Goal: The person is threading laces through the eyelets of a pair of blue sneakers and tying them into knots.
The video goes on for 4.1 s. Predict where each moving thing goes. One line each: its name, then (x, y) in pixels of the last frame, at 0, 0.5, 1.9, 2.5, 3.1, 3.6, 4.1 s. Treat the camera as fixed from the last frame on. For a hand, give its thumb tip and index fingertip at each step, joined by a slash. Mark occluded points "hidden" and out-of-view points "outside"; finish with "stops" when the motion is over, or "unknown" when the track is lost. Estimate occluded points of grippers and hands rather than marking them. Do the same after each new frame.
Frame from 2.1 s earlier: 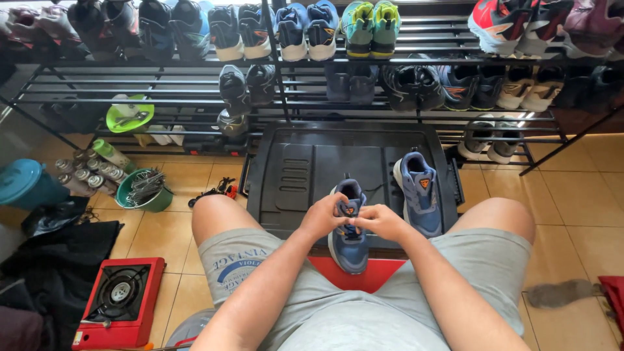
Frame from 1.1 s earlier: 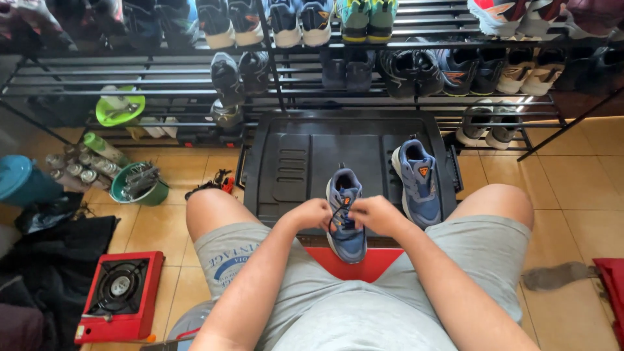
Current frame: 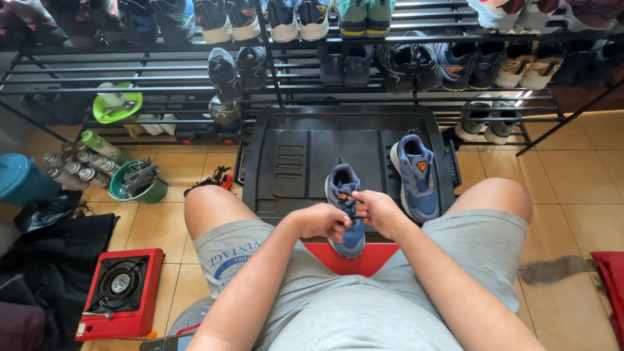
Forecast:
left hand: (351, 218)/(350, 224) (350, 196)/(349, 203) (353, 192)/(353, 203) (345, 188)/(346, 197) (349, 176)/(352, 185) (353, 178)/(357, 187) (354, 180)/(359, 188)
right hand: (352, 193)/(352, 199) (350, 199)/(356, 202) (361, 184)/(357, 182) (353, 198)/(348, 190) (360, 177)/(355, 175) (362, 172)/(360, 171) (364, 171)/(362, 168)

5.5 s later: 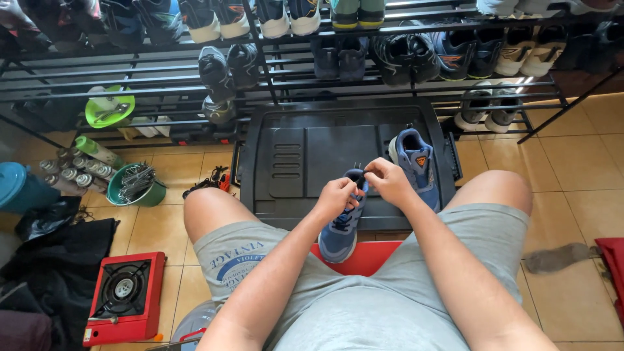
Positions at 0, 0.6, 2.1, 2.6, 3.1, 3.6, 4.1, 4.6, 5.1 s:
left hand: (355, 186)/(358, 194) (338, 180)/(348, 173) (364, 182)/(358, 178) (352, 185)/(350, 174) (349, 194)/(351, 184) (349, 196)/(347, 188) (344, 197)/(346, 192) (345, 194)/(345, 188) (345, 193)/(342, 195)
right hand: (367, 173)/(366, 169) (368, 174)/(364, 172) (367, 172)/(366, 175) (379, 167)/(376, 164) (366, 178)/(367, 163) (357, 192)/(361, 193) (359, 191)/(365, 200) (350, 199)/(357, 192) (355, 201)/(361, 197)

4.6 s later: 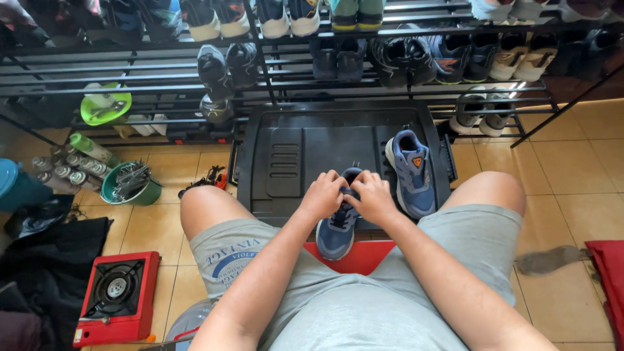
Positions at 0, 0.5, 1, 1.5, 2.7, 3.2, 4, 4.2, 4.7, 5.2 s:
blue sneaker: (340, 216) (341, 218) (345, 215) (347, 192) (345, 195) (342, 189) (279, 162) (274, 162) (278, 173) (278, 173)
blue sneaker: (412, 173) (412, 173) (412, 173) (412, 173) (412, 173) (412, 173) (410, 169) (403, 174) (347, 191) (344, 193)
dark shoelace: (341, 214) (343, 214) (346, 210) hidden hidden hidden (276, 167) (276, 168) stops
left hand: (342, 194)/(343, 188) (342, 193)/(339, 195) (340, 185)/(346, 184) (356, 209)/(344, 173) (348, 213)/(336, 180) (345, 215)/(329, 177) (294, 177)/(265, 166) (290, 178)/(258, 165) (341, 190)/(337, 159) (337, 193)/(339, 186)
right hand: (347, 199)/(355, 192) (353, 201)/(358, 197) (346, 196)/(350, 191) (353, 183)/(355, 179) (348, 184)/(353, 179) (361, 184)/(362, 172) (397, 181)/(429, 164) (387, 182)/(423, 169) (344, 201)/(365, 184) (366, 188)/(364, 186)

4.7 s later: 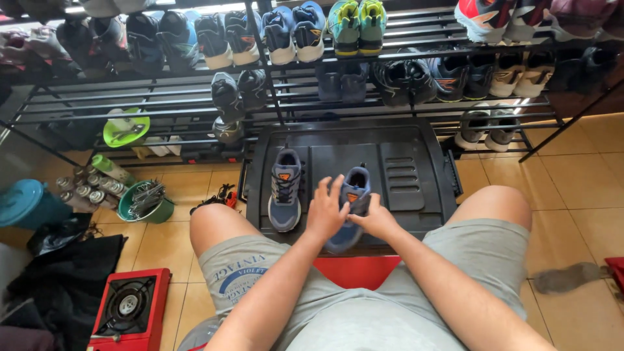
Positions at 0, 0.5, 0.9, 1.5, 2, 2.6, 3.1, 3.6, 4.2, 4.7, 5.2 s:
blue sneaker: (351, 207) (348, 209) (348, 223) (351, 220) (342, 211) (341, 211) (345, 211) (353, 210) stops
dark shoelace: hidden hidden hidden hidden (369, 197) (362, 211) (365, 204) (369, 200) (356, 204) stops
left hand: (346, 205)/(341, 176) (342, 209)/(344, 202) (338, 214)/(343, 215) (345, 216)/(344, 207) (350, 202)/(343, 194) (336, 196)/(332, 180) (333, 199)/(338, 185) (351, 208)/(336, 182) (357, 211)/(356, 201) stops
right hand: (348, 217)/(370, 200) (371, 203)/(368, 202) (355, 230)/(353, 224) (359, 215)/(365, 209) (365, 195)/(366, 198) (362, 222)/(368, 218) (364, 211)/(371, 214) (367, 207)/(372, 211) (366, 206)/(357, 207) (362, 207)/(361, 214) (358, 206)/(356, 207)

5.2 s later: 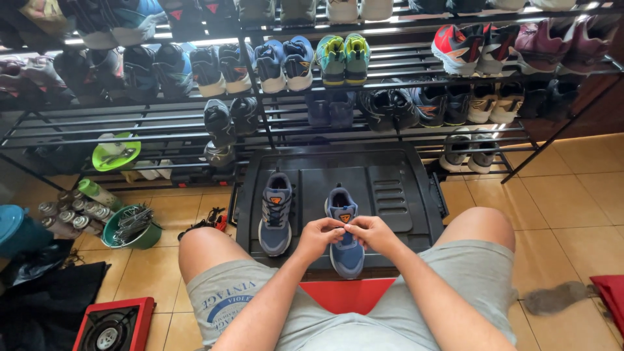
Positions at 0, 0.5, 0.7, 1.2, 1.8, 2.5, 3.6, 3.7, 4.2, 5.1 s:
dark shoelace: (344, 228) (340, 216) (341, 213) (341, 214) (340, 229) (355, 212) (367, 212) (370, 210) (348, 217) (352, 214)
left hand: (344, 232)/(344, 225) (329, 215)/(333, 209) (334, 218)/(333, 208) (331, 216)/(330, 210) (344, 234)/(342, 225) (340, 226)/(338, 220) (331, 224)/(329, 219) (330, 225)/(328, 220) (333, 225)/(332, 221) (342, 223)/(339, 230)
right hand: (349, 228)/(346, 229) (353, 217)/(348, 211) (353, 216)/(349, 212) (355, 215)/(350, 210) (344, 229)/(344, 226) (382, 202)/(379, 204) (404, 204)/(401, 206) (406, 205)/(403, 200) (363, 215)/(360, 216) (367, 210)/(367, 213)

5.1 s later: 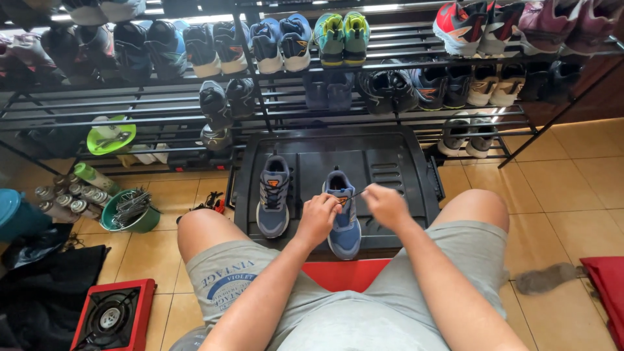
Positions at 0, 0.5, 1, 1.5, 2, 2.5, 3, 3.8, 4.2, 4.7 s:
dark shoelace: (351, 197) (363, 202) (367, 200) (371, 201) (370, 202) (345, 210) (333, 208) (347, 191) (358, 207) (349, 227)
left hand: (341, 206)/(337, 212) (325, 198)/(323, 200) (327, 199)/(326, 205) (295, 183)/(298, 189) (271, 174)/(268, 185) (341, 210)/(340, 208) (305, 194)/(297, 178) (313, 205)/(316, 212) (350, 226)/(354, 231) (327, 212)/(332, 216)
right hand: (366, 193)/(366, 196) (378, 196)/(381, 170) (375, 191)/(375, 191) (386, 190)/(385, 192) (383, 190)/(381, 198) (352, 211)/(350, 214) (359, 200)/(358, 206) (397, 181)/(395, 166) (396, 174)/(397, 172) (373, 188)/(377, 187)

